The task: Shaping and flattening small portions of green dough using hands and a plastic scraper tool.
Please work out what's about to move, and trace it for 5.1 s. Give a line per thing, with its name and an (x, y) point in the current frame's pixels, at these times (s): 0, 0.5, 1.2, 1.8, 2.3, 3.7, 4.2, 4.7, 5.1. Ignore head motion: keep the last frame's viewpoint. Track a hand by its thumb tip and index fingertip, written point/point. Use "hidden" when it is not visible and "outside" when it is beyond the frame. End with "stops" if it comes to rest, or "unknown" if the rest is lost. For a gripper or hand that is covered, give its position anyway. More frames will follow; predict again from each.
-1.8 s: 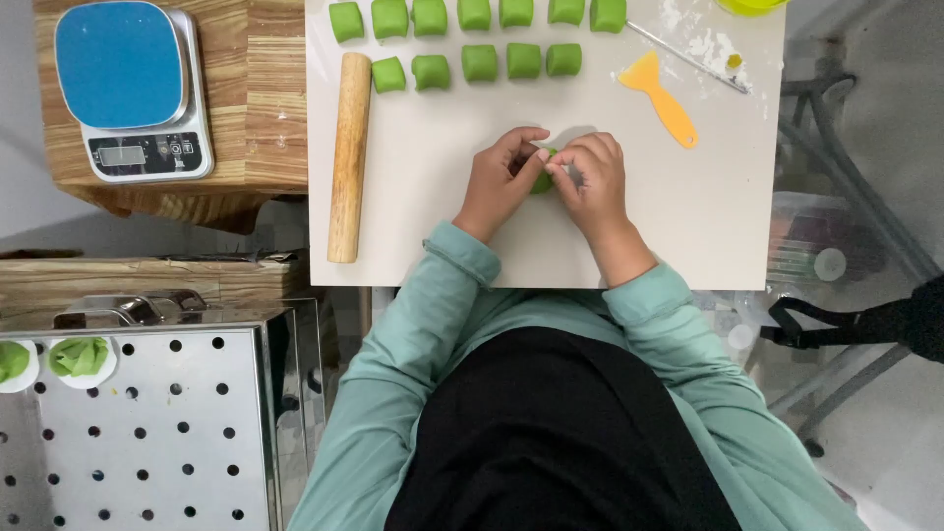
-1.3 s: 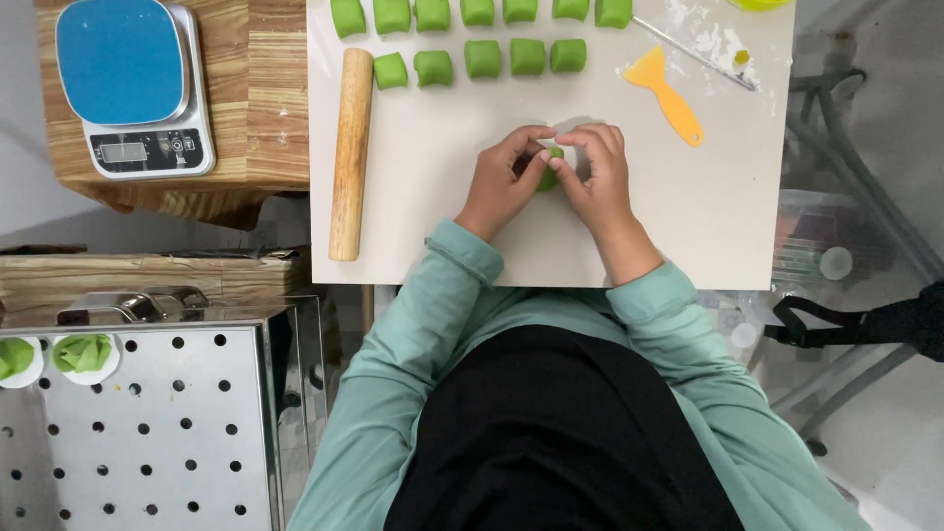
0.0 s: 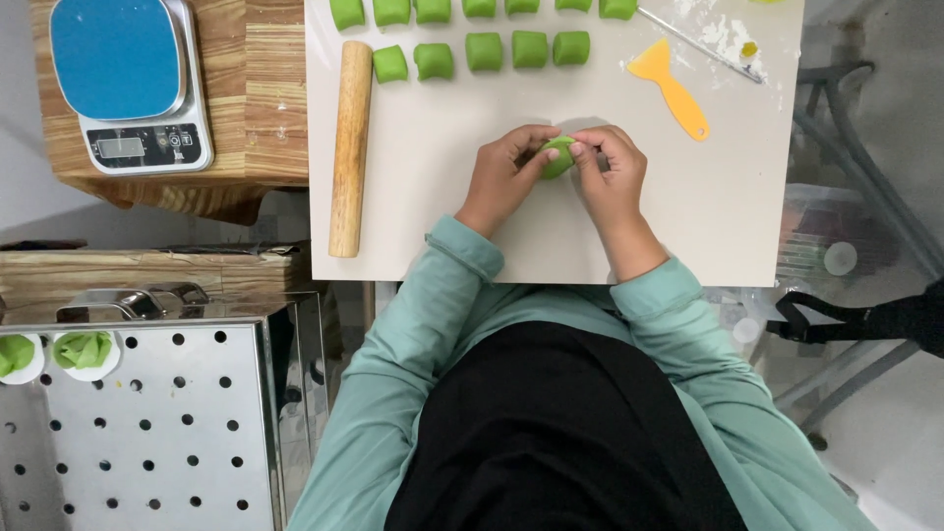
left hand: (553, 152)/(556, 135) (569, 165)/(570, 145) (565, 153)/(570, 149) (543, 134)/(551, 127) (559, 151)/(561, 139) (543, 136)/(550, 132) (551, 143)/(554, 145) (548, 139)/(551, 139) (536, 132)/(550, 118)
right hand: (574, 140)/(570, 137) (564, 145)/(568, 146) (561, 145)/(567, 141) (565, 144)/(566, 141) (561, 147)/(560, 142) (571, 145)/(575, 129) (570, 148)/(570, 135) (558, 154)/(562, 148) (562, 149)/(571, 135)

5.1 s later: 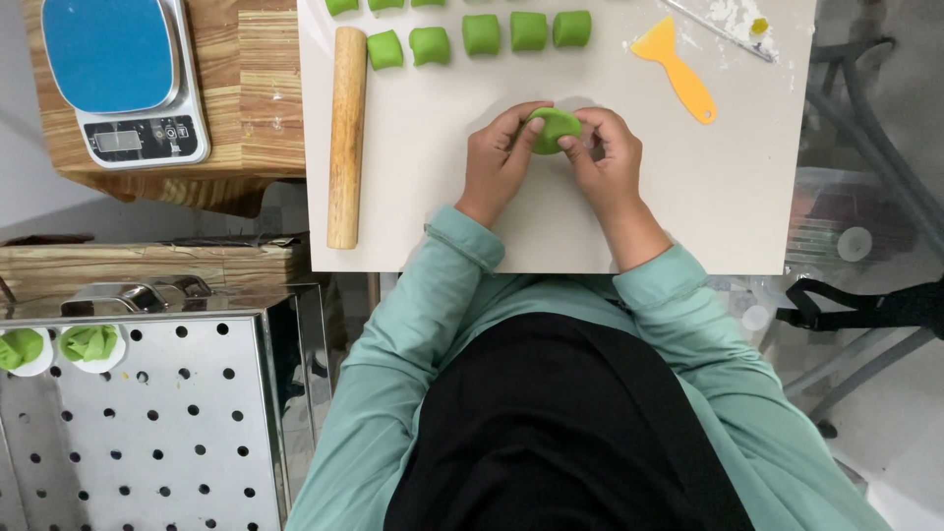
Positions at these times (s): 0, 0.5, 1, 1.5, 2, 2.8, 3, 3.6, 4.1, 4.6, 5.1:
left hand: (533, 118)/(547, 102) (559, 136)/(557, 120) (558, 132)/(553, 119) (569, 146)/(559, 107) (566, 149)/(561, 128) (557, 143)/(560, 112) (555, 142)/(560, 111) (557, 139)/(557, 131) (558, 145)/(553, 119) (563, 142)/(562, 135) (561, 139)/(558, 118)
right hand: (560, 134)/(569, 119) (570, 130)/(569, 116) (563, 136)/(566, 132) (584, 130)/(582, 129) (578, 136)/(580, 127) (565, 139)/(566, 129) (567, 138)/(568, 131) (571, 132)/(568, 132) (575, 133)/(570, 131) (573, 135)/(571, 143) (564, 140)/(569, 139)

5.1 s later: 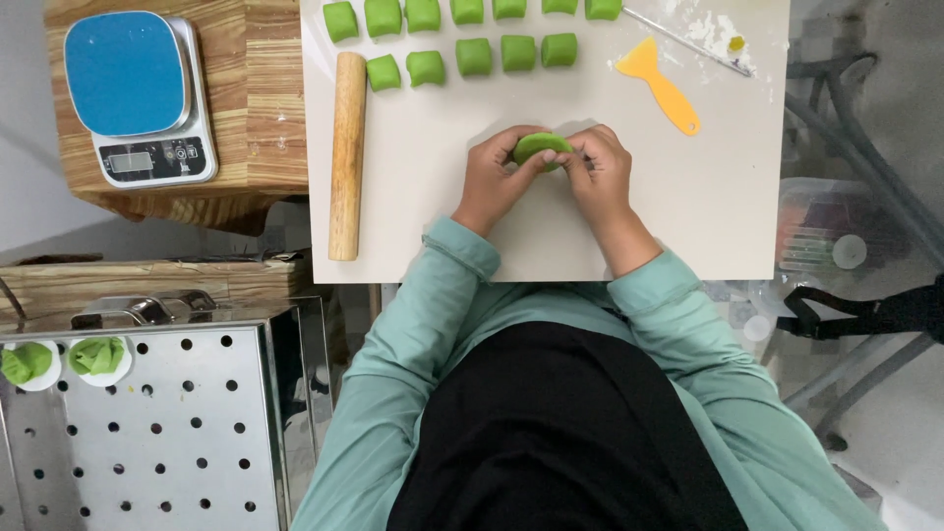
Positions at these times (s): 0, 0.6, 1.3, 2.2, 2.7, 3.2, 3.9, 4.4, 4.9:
left hand: (550, 152)/(546, 132) (550, 156)/(548, 131) (553, 159)/(546, 160) (552, 160)/(552, 148) (544, 151)/(541, 140) (545, 150)/(543, 132) (546, 155)/(549, 147) (540, 149)/(541, 146) (532, 137)/(539, 134)

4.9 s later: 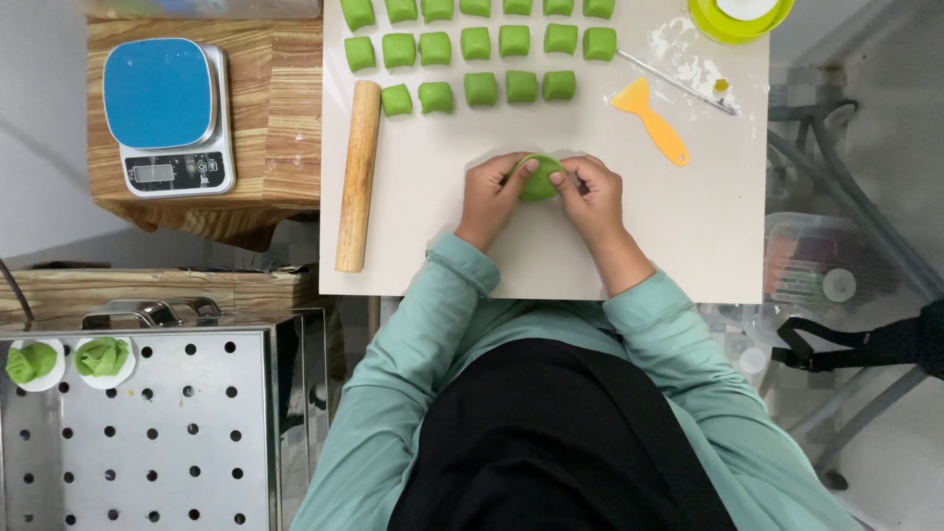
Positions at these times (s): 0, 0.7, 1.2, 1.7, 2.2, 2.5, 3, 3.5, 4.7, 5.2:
green dough piece: (538, 177) (544, 187) (548, 180) (547, 178) (543, 169) (544, 169) (549, 178) (551, 174) (558, 192) (544, 178)
left hand: (534, 159)/(540, 157) (550, 178)/(552, 169) (550, 176)/(544, 153) (542, 169)/(540, 161) (539, 165)/(532, 145) (535, 170)/(531, 146) (552, 182)/(547, 161) (553, 183)/(546, 154) (553, 187)/(555, 165) (547, 166)/(546, 158)
right hand: (552, 171)/(551, 171) (557, 165)/(558, 181) (564, 165)/(559, 170) (547, 172)/(554, 175) (555, 170)/(552, 173) (548, 169)/(548, 174) (555, 170)/(555, 170) (569, 168)/(560, 157) (574, 166)/(569, 171) (554, 155)/(551, 163)

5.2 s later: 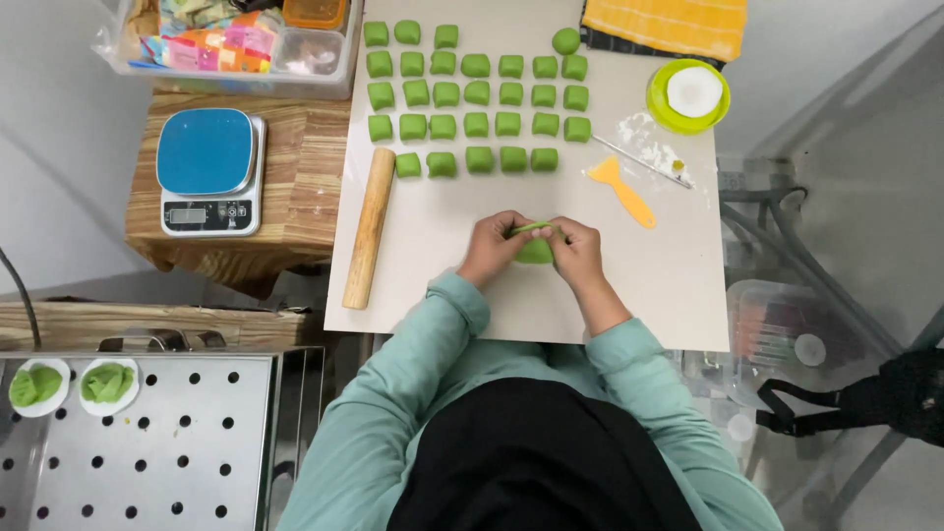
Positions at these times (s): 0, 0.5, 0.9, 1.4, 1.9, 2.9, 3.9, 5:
green dough piece: (533, 243) (518, 227) (517, 218) (520, 220) (526, 243) stops
left hand: (535, 234)/(535, 227) (518, 204)/(518, 202) (520, 194)/(521, 191) (524, 218)/(523, 190) (523, 233)/(525, 232) (527, 219)/(530, 220) (530, 232)/(531, 227) (530, 224)/(529, 227)
right hand: (541, 225)/(539, 232) (529, 199)/(526, 221) (525, 202)/(531, 218) (537, 206)/(538, 221) (542, 218)/(545, 247) (540, 212)/(533, 218) (536, 213)/(536, 218) (550, 206)/(542, 218)

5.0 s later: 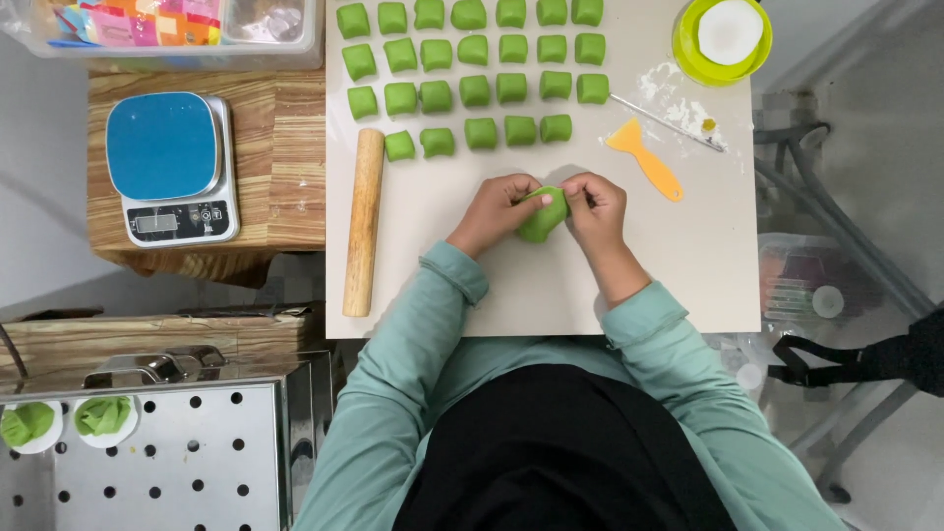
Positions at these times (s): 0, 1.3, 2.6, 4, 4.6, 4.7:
green dough piece: (541, 214) (550, 199) (543, 237) stops
left hand: (545, 199)/(543, 202) (543, 203)/(542, 184) (573, 276)/(542, 214) (570, 280)/(536, 218) (563, 297)/(532, 231) (494, 257)/(458, 215)
right hand: (568, 176)/(558, 190) (565, 181)/(560, 195) (558, 217)/(557, 216) (564, 220)/(562, 218) (568, 220)/(565, 218) (572, 221)/(569, 218)

